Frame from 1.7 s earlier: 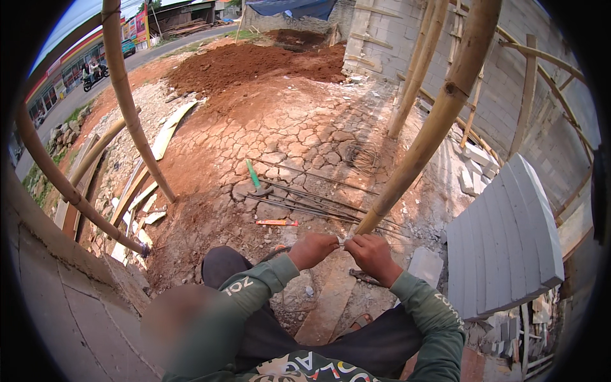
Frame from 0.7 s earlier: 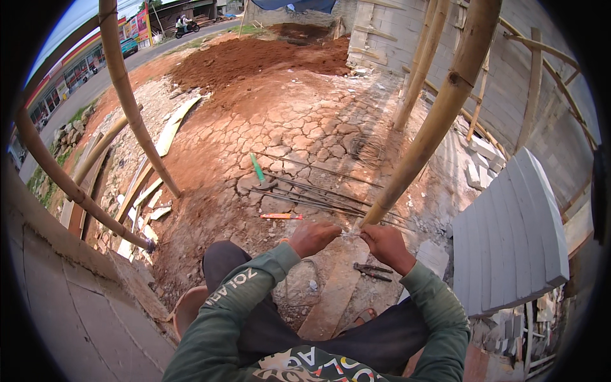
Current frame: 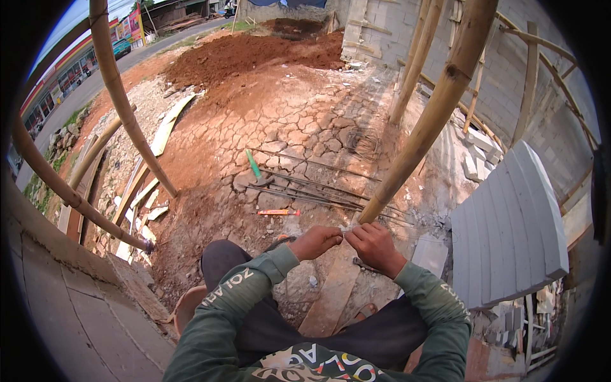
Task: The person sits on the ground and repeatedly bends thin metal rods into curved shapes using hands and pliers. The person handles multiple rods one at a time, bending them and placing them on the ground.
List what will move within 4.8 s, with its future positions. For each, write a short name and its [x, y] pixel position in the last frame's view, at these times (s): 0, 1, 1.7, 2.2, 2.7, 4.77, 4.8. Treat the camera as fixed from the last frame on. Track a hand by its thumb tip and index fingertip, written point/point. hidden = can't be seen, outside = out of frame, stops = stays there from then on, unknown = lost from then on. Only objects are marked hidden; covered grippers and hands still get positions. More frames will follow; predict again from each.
thin tie wire: [344, 232] [347, 232] [346, 236] [343, 230] [339, 231] [329, 216] [328, 216]
left hand: [341, 239]/[339, 242] [339, 239]/[338, 236] [340, 243]/[342, 239] [339, 238]/[338, 237] [330, 234]/[326, 237] [314, 219]/[299, 225] [313, 219]/[298, 224]

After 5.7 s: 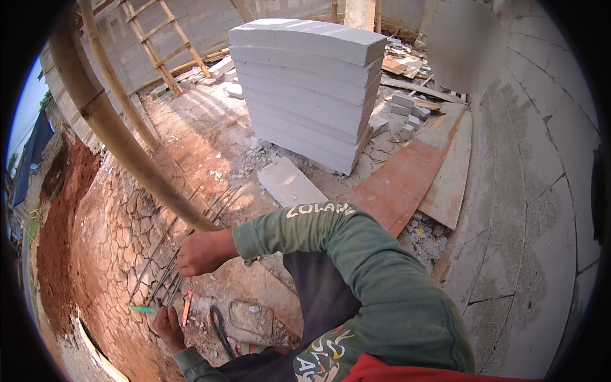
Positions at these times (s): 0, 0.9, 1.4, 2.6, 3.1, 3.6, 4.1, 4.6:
straight steel rebar rod: hidden hidden hidden [180, 283] [214, 262] [252, 254] [259, 245] [245, 232]
thin tie wire: [173, 289] [209, 290] [206, 287] hidden hidden hidden hidden hidden
left hand: [167, 306]/[169, 319] [208, 296]/[205, 303] [191, 316]/[183, 315] [228, 331]/[215, 323] [246, 315]/[240, 311] [273, 303]/[272, 305] [267, 302]/[270, 303] [232, 310]/[236, 310]
right hand: [191, 272]/[192, 267] [218, 280]/[213, 280] [211, 273]/[213, 269] [182, 280]/[188, 272] [236, 232]/[243, 222] [278, 224]/[282, 215] [284, 217]/[282, 214] [277, 202]/[283, 189]

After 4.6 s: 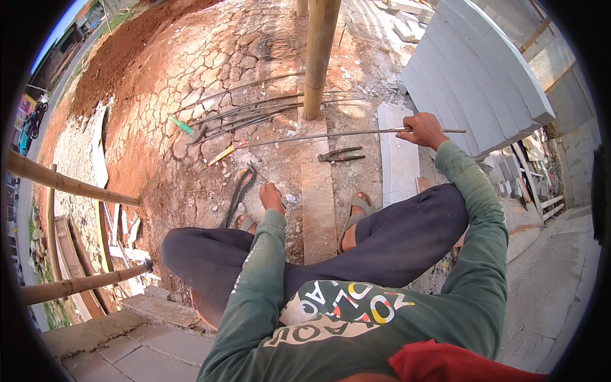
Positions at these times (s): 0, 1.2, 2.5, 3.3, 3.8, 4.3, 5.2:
straight steel rebar rod: [351, 133] [299, 156] [270, 184] [261, 184] [267, 168] [338, 146] [316, 162]
square bent rebar stirrup: [272, 196] [304, 173] [287, 199] [282, 180] [276, 179] [194, 188] [281, 157]
left hand: [270, 184]/[273, 187] [311, 199]/[310, 201] [286, 195]/[288, 197] [281, 186]/[281, 191] [277, 180]/[272, 179] [219, 167]/[215, 163] [276, 174]/[286, 165]
right hand: [400, 136]/[411, 131] [343, 157]/[356, 156] [299, 185]/[314, 182] [294, 179]/[307, 176] [297, 170]/[310, 168] [388, 141]/[401, 140] [365, 151]/[377, 153]

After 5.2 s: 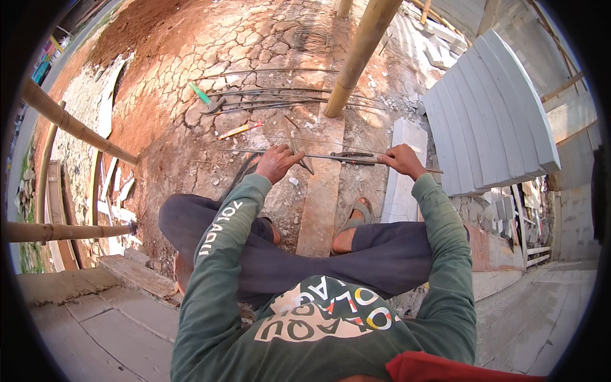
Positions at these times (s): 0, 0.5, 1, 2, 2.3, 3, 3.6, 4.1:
straight steel rebar rod: [331, 158] [275, 170] [272, 181] [322, 172] [320, 176] [311, 177] stops
square bent rebar stirrup: [299, 145] [291, 156] [288, 162] [326, 147] [317, 155] [296, 156] [299, 156] [301, 156]
thin tie wire: hidden hidden hidden [374, 141] [343, 168] [326, 173] [335, 166] hidden
left hand: [289, 161]/[301, 154] [292, 183]/[300, 167] [290, 188]/[283, 179] [333, 178]/[327, 176] [327, 181]/[321, 180] [311, 170]/[307, 184] [310, 171]/[301, 179] [311, 169]/[304, 176]
right hand: [380, 158]/[390, 163] [310, 172]/[319, 175] [301, 176]/[309, 175] [362, 154]/[359, 165] [342, 167]/[338, 172] [333, 164]/[329, 170] [345, 157]/[341, 163] [374, 171]/[370, 169]

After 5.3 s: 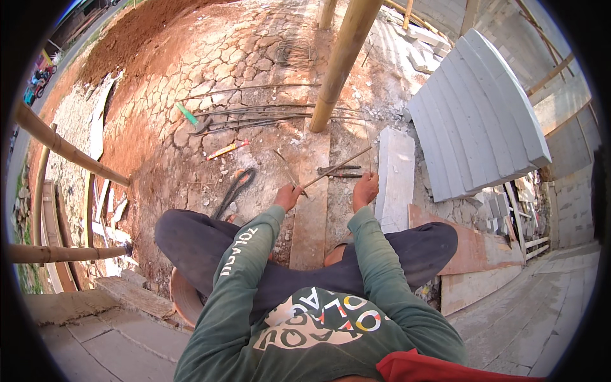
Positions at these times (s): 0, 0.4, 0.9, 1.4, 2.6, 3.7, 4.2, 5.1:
left hand: [303, 187]/[294, 193] [302, 187]/[294, 192] [303, 188]/[295, 195] [302, 188]/[295, 194] [303, 183]/[295, 193] [298, 186]/[292, 196] [294, 189]/[289, 197] [291, 194]/[276, 175]
right hand: [356, 171]/[375, 172] [329, 176]/[360, 147] unknown

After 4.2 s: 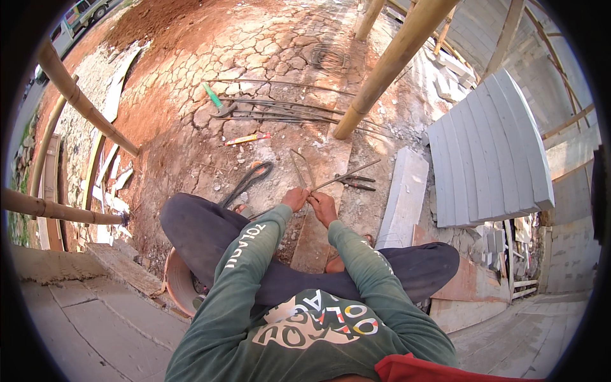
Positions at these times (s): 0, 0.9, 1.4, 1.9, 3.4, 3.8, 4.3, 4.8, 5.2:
straight steel rebar rod: [310, 191] [309, 194] [310, 187] [309, 186] [305, 192] [305, 190] [309, 188] [317, 188] [322, 185]
thin tie wire: [309, 195] [307, 197] [307, 191] [309, 189] [304, 194] [304, 191] [310, 191] [316, 192] [322, 190]
left hand: [309, 190]/[301, 197] [305, 194]/[293, 173] [307, 188]/[305, 174] [310, 193]/[307, 185] [300, 186]/[303, 186] [298, 184]/[297, 183] [307, 192]/[308, 190] [316, 187]/[313, 194] [322, 183]/[318, 195]
right hand: [308, 197]/[311, 196] [310, 202]/[309, 200] [306, 195]/[310, 197] [310, 191]/[312, 192] [309, 194]/[312, 197] [307, 193]/[311, 196] [309, 192]/[311, 193] [317, 192]/[319, 194] [323, 190]/[327, 193]

